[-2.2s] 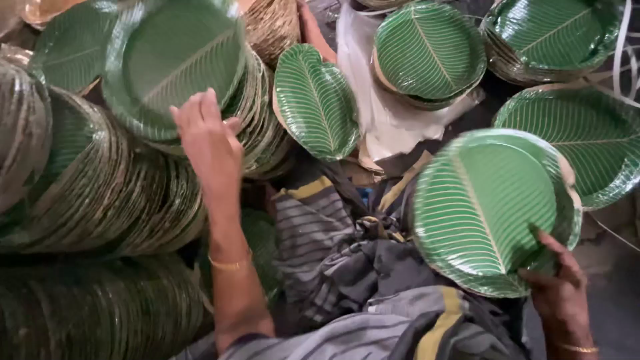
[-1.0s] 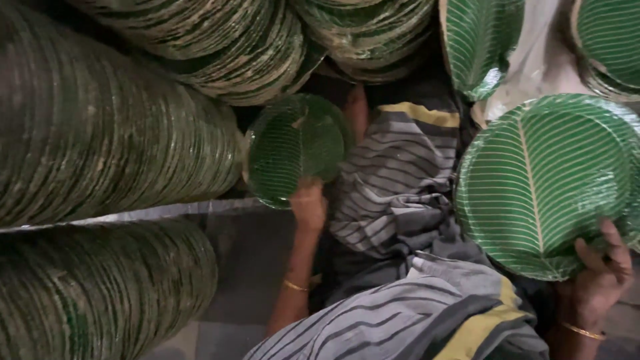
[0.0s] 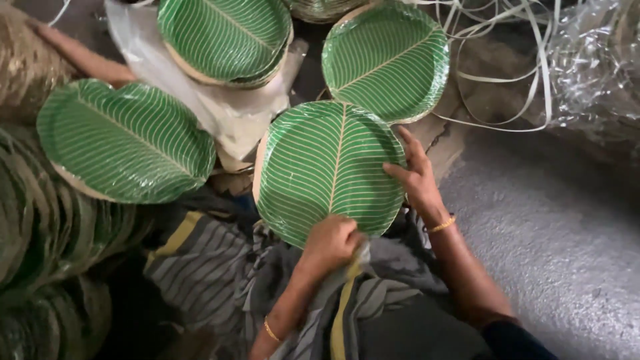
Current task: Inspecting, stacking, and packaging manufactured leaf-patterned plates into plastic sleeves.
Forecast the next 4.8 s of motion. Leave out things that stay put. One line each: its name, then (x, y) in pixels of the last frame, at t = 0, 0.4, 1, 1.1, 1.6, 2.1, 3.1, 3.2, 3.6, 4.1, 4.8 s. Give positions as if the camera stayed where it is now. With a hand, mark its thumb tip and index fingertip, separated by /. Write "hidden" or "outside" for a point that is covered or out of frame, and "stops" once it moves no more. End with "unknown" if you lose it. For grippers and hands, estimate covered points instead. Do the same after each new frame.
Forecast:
stack of green leaf-patterned plates: (330, 175) (322, 164) (314, 174) (320, 178) (331, 182) (465, 197) (472, 224) (473, 226) (476, 231) stops
green leaf-patterned plate: (330, 173) (322, 164) (316, 174) (322, 178) (331, 182) (466, 195) (475, 222) (477, 224) hidden hidden hidden
green leaf-patterned plate: (385, 62) (385, 62) (385, 62) (385, 62) (385, 62) (365, 78) (375, 44) (423, 74) (472, 231) stops
green leaf-patterned plate: hidden hidden hidden hidden hidden hidden (398, 79) (398, 79) (398, 79) (399, 80) (432, 37)
left hand: (361, 237)/(349, 237) (369, 198)/(349, 150) (358, 193)/(335, 147) (369, 207)/(348, 159) (275, 167)/(276, 162) (328, 121)/(320, 117) (339, 92)/(341, 97) (391, 143)/(397, 147) (388, 158)/(381, 142) (361, 135)/(358, 128) (341, 89)/(335, 95)
right hand: (386, 165)/(397, 129) (380, 154)/(382, 151) (371, 158)/(375, 162) (374, 158)/(376, 154) (380, 186)/(397, 156) (488, 237)/(490, 230) (513, 258)/(496, 260) (529, 260)/(492, 258) (542, 272)/(520, 253) (541, 273)/(519, 253) (537, 274)/(516, 255)

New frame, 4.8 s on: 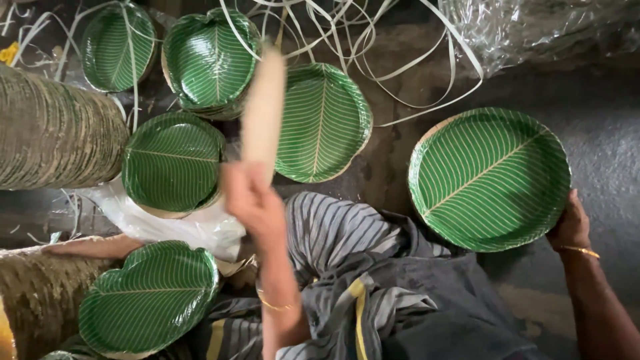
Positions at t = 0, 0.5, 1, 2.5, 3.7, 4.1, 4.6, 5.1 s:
stack of green leaf-patterned plates: (489, 180) (485, 183) (486, 186) (338, 180) (256, 296) (236, 326) (256, 311) (291, 254)
green leaf-patterned plate: (263, 118) (480, 188) (482, 190) hidden hidden hidden hidden hidden
green leaf-patterned plate: (320, 123) (320, 123) (306, 118) (334, 183) hidden hidden hidden hidden
left hand: (256, 167)/(256, 174) (349, 184)/(340, 175) (293, 171)/(298, 165) (368, 261)/(367, 246) (262, 344)/(258, 337) (264, 342)/(255, 330) (253, 356)/(248, 352) (282, 314)/(272, 321)
right hand: (575, 189)/(545, 178) (571, 186)/(545, 176) (574, 189)/(547, 179) (423, 162)/(403, 165) (280, 317)/(251, 268) outside/(237, 309) (287, 325)/(263, 282) (334, 219)/(295, 195)

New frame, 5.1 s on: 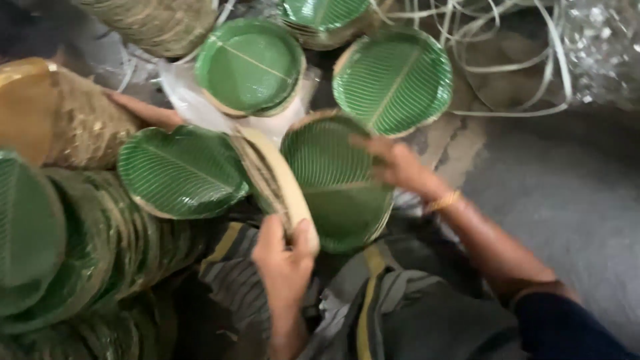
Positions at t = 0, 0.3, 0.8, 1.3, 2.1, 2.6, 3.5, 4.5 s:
stack of green leaf-patterned plates: (330, 182) (353, 162) (361, 170) (377, 166) (383, 168) (389, 166) (381, 166) (386, 170)
left hand: (306, 224)/(295, 226) (325, 238)/(328, 228) (310, 176)/(305, 167) (321, 155)/(318, 154) (335, 133)/(331, 142) (326, 157)/(327, 166) (330, 143)/(327, 146) (328, 179)/(321, 186)
right hand: (374, 174)/(352, 136) (431, 103)/(396, 102) (407, 158)/(403, 143) (334, 213)/(335, 158) (339, 213)/(327, 168) (345, 210)/(335, 167) (345, 218)/(326, 180) (344, 185)/(345, 137)

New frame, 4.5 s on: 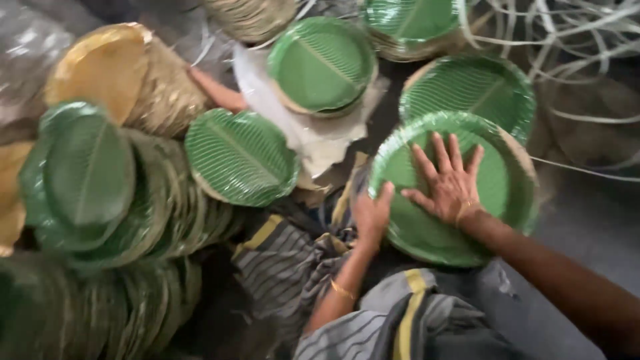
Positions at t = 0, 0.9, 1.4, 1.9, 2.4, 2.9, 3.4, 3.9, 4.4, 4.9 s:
stack of green leaf-patterned plates: (453, 188) (461, 194) (464, 199) (429, 155) (440, 164) (438, 170) (450, 198) (452, 184) (446, 182) (444, 182)
green leaf-patterned plate: hidden hidden hidden hidden outside outside (81, 185) (96, 180) stops
left hand: (387, 183)/(377, 189) (364, 157)/(363, 162) (346, 162)/(345, 161) (303, 123)/(277, 116) outside (74, 132)/(71, 129) (156, 184)/(145, 179) (345, 148)/(343, 141) (356, 124)/(346, 128) (340, 128)/(340, 128)
right hand: (404, 193)/(417, 145) (395, 204)/(404, 158) (396, 211)/(404, 166) (384, 182)/(390, 154) (406, 179)/(406, 167) (393, 203)/(404, 169) (392, 208)/(399, 164) (389, 197)/(399, 151) (386, 199)/(394, 154) (386, 199)/(392, 154)

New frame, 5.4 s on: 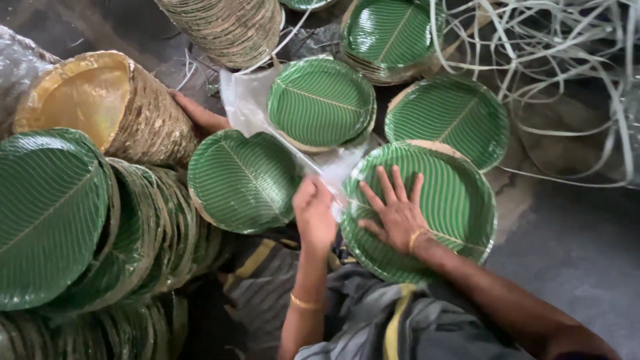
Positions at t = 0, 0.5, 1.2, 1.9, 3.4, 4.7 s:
stack of green leaf-patterned plates: (419, 212) (436, 216) (436, 216) (436, 216) (436, 216) (405, 229)
clear plastic sleeve: (325, 175) (374, 215) (366, 244) (398, 217) (450, 240) (400, 129)
clear plastic sleeve: hidden hidden hidden (282, 192) (277, 191) (256, 200)
left hand: (328, 188)/(330, 195) (438, 287)/(429, 284) (418, 260)/(397, 237) (241, 199)/(245, 207) (390, 214)/(385, 191) (328, 188)/(329, 171)
right hand: (363, 223)/(366, 183) (435, 211)/(428, 210) (412, 224)/(404, 220) (482, 198)/(486, 199) (440, 216)/(442, 176) (451, 162)/(447, 147)

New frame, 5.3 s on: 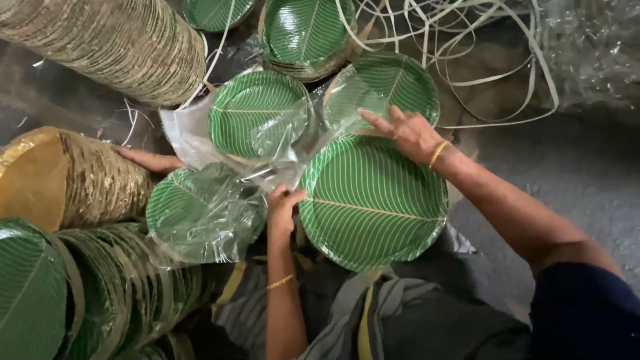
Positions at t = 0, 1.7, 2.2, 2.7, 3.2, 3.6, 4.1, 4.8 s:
stack of green leaf-patterned plates: (373, 202) outside hidden hidden hidden hidden hidden hidden
green leaf-patterned plate: (385, 96) (385, 96) (385, 96) (385, 96) (385, 96) (398, 98) outside (497, 95)
green leaf-patterned plate: hidden hidden hidden hidden hidden hidden (419, 79) (407, 144)
clear plastic sleeve: (330, 130) outside hidden hidden hidden hidden hidden hidden

